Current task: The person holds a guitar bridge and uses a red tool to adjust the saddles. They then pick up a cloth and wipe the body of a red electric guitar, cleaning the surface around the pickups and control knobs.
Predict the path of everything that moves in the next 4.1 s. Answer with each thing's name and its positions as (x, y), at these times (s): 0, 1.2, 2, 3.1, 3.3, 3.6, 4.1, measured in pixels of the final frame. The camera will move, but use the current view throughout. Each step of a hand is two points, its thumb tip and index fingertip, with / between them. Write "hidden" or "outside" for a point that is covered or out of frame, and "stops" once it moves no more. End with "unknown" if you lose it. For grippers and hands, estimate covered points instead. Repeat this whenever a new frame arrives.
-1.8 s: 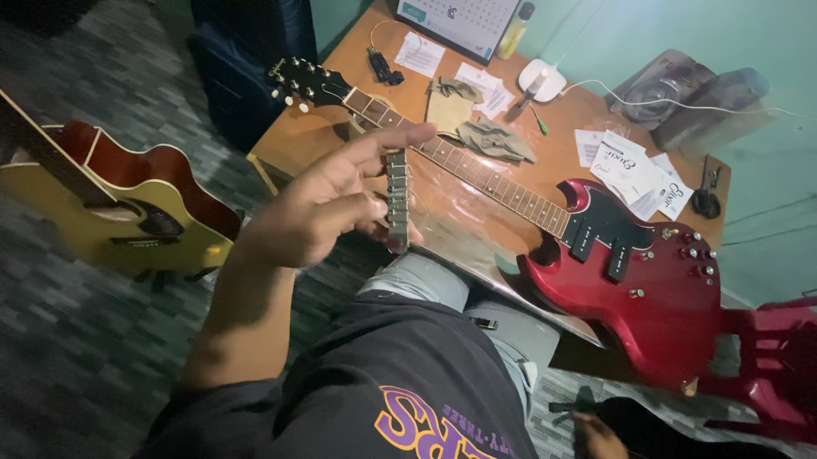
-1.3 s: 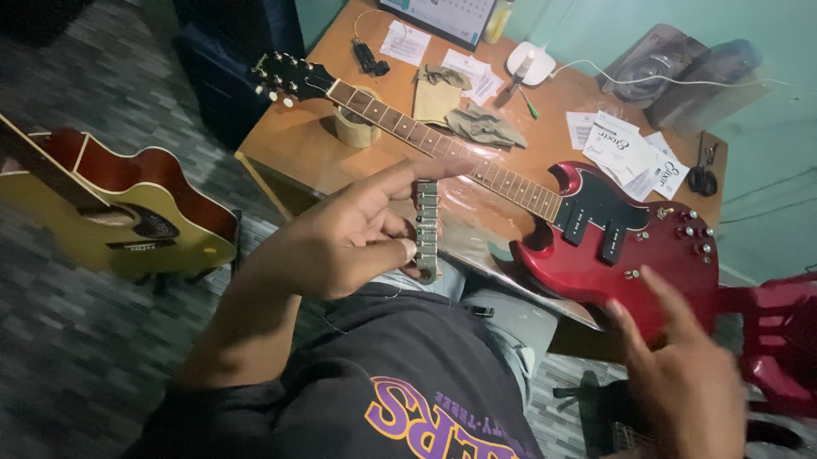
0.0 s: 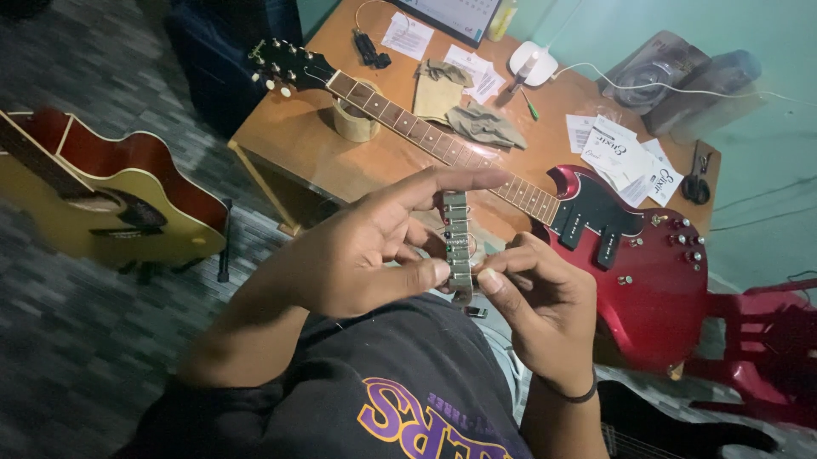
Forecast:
metal guitar bridge with strings attached: (457, 246) (455, 256) (463, 270) (463, 267) (460, 267) (465, 266) (436, 249)
left hand: (449, 266)/(497, 176) (450, 270)/(506, 194) (456, 306)/(509, 201) (463, 303)/(502, 217) (464, 305)/(506, 219) (458, 284)/(496, 224) (452, 239)/(479, 224)
right hand: (481, 274)/(481, 278) (489, 277)/(487, 281) (511, 272)/(508, 281) (497, 278)/(494, 282) (488, 284)/(493, 291) (499, 282)/(497, 297) (473, 264)/(474, 283)

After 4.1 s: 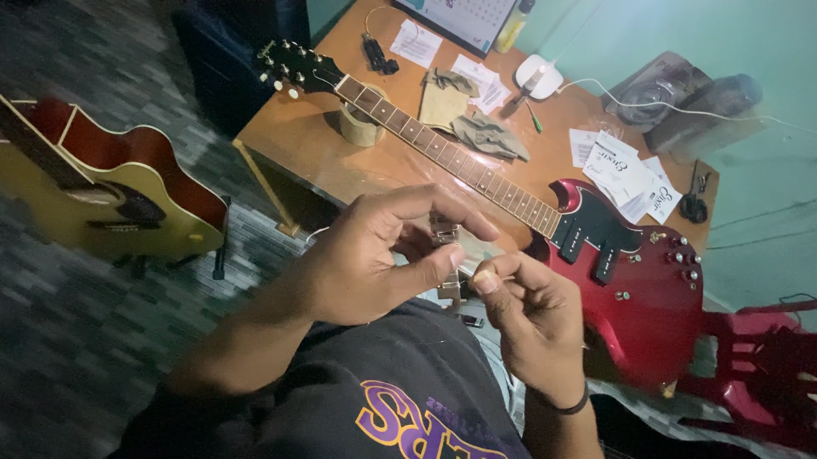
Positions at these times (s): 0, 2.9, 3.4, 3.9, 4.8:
metal guitar bridge with strings attached: (447, 261) hidden hidden outside (381, 0)
right hand: (480, 276)/(479, 295) (349, 257)/(340, 248) (351, 260)/(342, 246) (352, 259)/(342, 246) outside/(431, 7)

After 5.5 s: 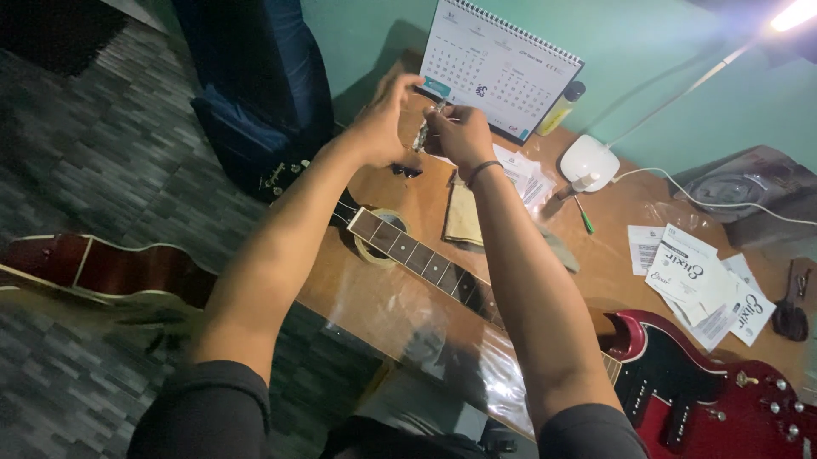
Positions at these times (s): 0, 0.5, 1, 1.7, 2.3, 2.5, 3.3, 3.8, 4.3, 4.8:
metal guitar bridge with strings attached: (428, 128) (432, 125) (391, 152) (424, 179) (416, 166) (422, 164) (419, 164) (413, 161) stops
left hand: (423, 170)/(419, 83) (388, 111)/(384, 120) (323, 113)/(308, 130) (311, 139)/(306, 148) (311, 153)/(304, 146) (322, 156)/(335, 123) (357, 105)/(345, 119) (382, 192)/(378, 193) (383, 193)/(379, 197) (441, 245)/(434, 231)
right hand: (427, 107)/(436, 126) (433, 104)/(441, 125) (387, 140)/(390, 148) (416, 170)/(428, 158) (404, 150)/(415, 140) (416, 150)/(427, 137) (417, 151)/(423, 141) (409, 152)/(410, 146) (405, 162)/(402, 151) (509, 279)/(504, 255)

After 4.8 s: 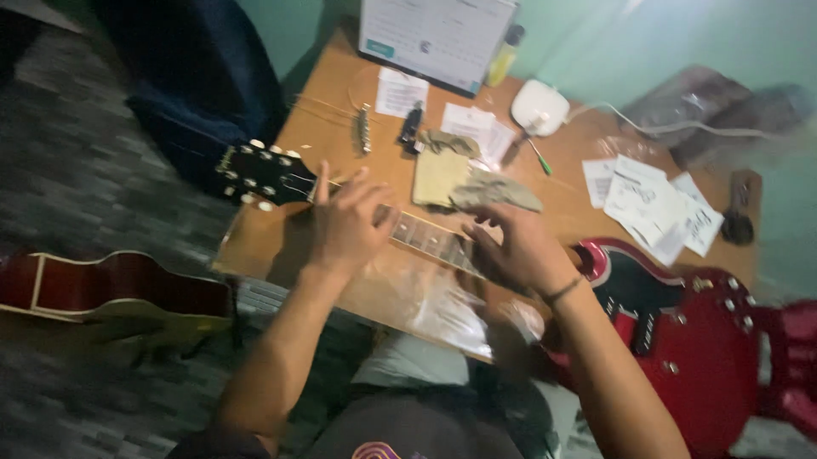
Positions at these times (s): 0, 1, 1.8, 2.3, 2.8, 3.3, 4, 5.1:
small olive-grey cloth: (448, 143) (448, 143) (453, 144) (489, 175) (593, 377) (619, 391) (648, 342) (613, 270)
left hand: (402, 207)/(393, 195) (552, 354)/(524, 364) (492, 319)/(496, 291) (468, 245)/(457, 221) (600, 359)/(591, 357) (605, 368)/(596, 353) (557, 395)/(573, 351) (553, 392)/(547, 351)
right hand: (471, 228)/(464, 207) (623, 391)/(622, 401) (473, 153)/(479, 146) (505, 163)/(505, 175) (576, 390)/(592, 354) (652, 386)/(647, 377) (584, 348)/(631, 322) (596, 269)/(620, 241)

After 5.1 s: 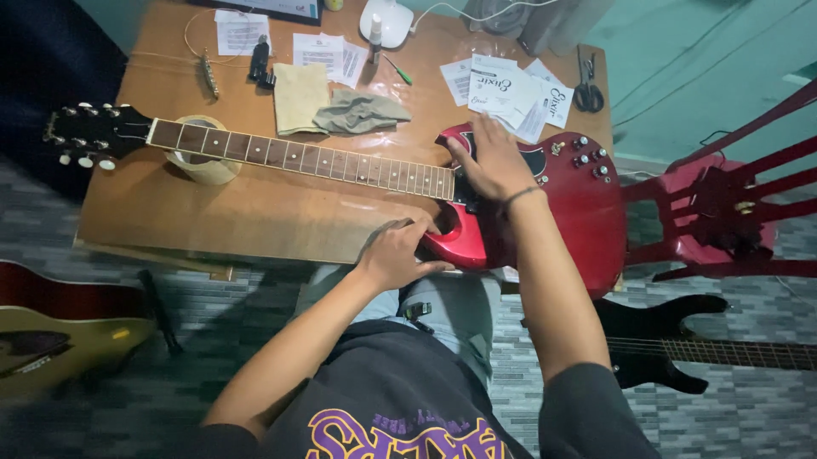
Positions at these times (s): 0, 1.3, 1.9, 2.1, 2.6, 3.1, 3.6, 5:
small olive-grey cloth: (467, 143) (479, 239) (474, 161) (484, 180) (497, 234) (455, 243) (483, 258) (601, 253)
left hand: (445, 270)/(433, 236) (445, 269)/(428, 236) (442, 267)/(428, 236) (439, 269)/(424, 238) (437, 265)/(428, 236) (434, 253)/(427, 235) (444, 268)/(429, 235) (498, 274)/(484, 221)
right hand: (446, 141)/(473, 119) (468, 276)/(477, 244) (433, 184)/(470, 150) (427, 214)/(461, 173) (441, 257)/(483, 220) (403, 300)/(419, 251) (429, 302)/(453, 258) (554, 256)/(586, 232)

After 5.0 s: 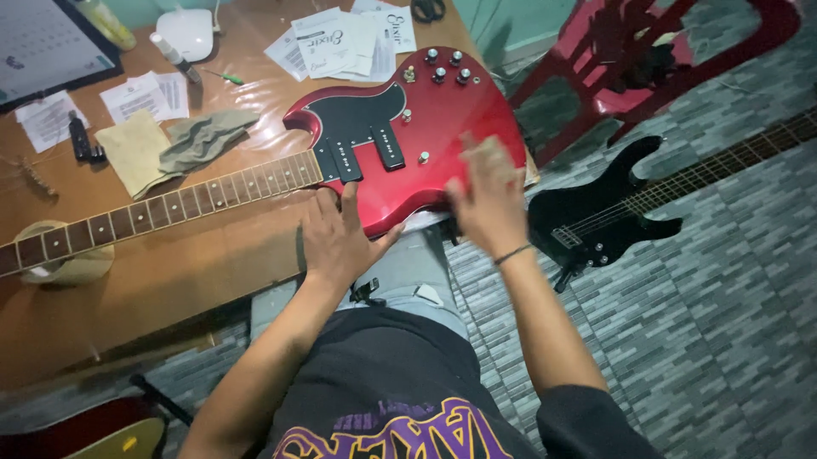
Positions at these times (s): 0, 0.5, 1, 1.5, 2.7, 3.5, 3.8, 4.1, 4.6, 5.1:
small olive-grey cloth: (489, 158) (497, 114) (444, 91) (454, 75) (410, 75) (389, 85) (360, 86) (313, 86) (317, 106) (335, 145)
left hand: (401, 228)/(353, 186) (403, 225)/(355, 184) (402, 225)/(359, 188) (401, 227)/(360, 194) (401, 230)/(363, 192) (400, 230)/(361, 191) (398, 230)/(362, 190) (349, 194)/(323, 162) (298, 198)/(270, 141) (308, 201)/(289, 167)
right hand: (448, 183)/(469, 145) (460, 125)/(482, 107) (423, 105)/(426, 86) (433, 94)/(451, 70) (390, 80)/(411, 23) (375, 97)/(389, 67) (326, 117)/(346, 85) (298, 127)/(302, 91) (315, 168)/(309, 131) (325, 215)/(329, 160)

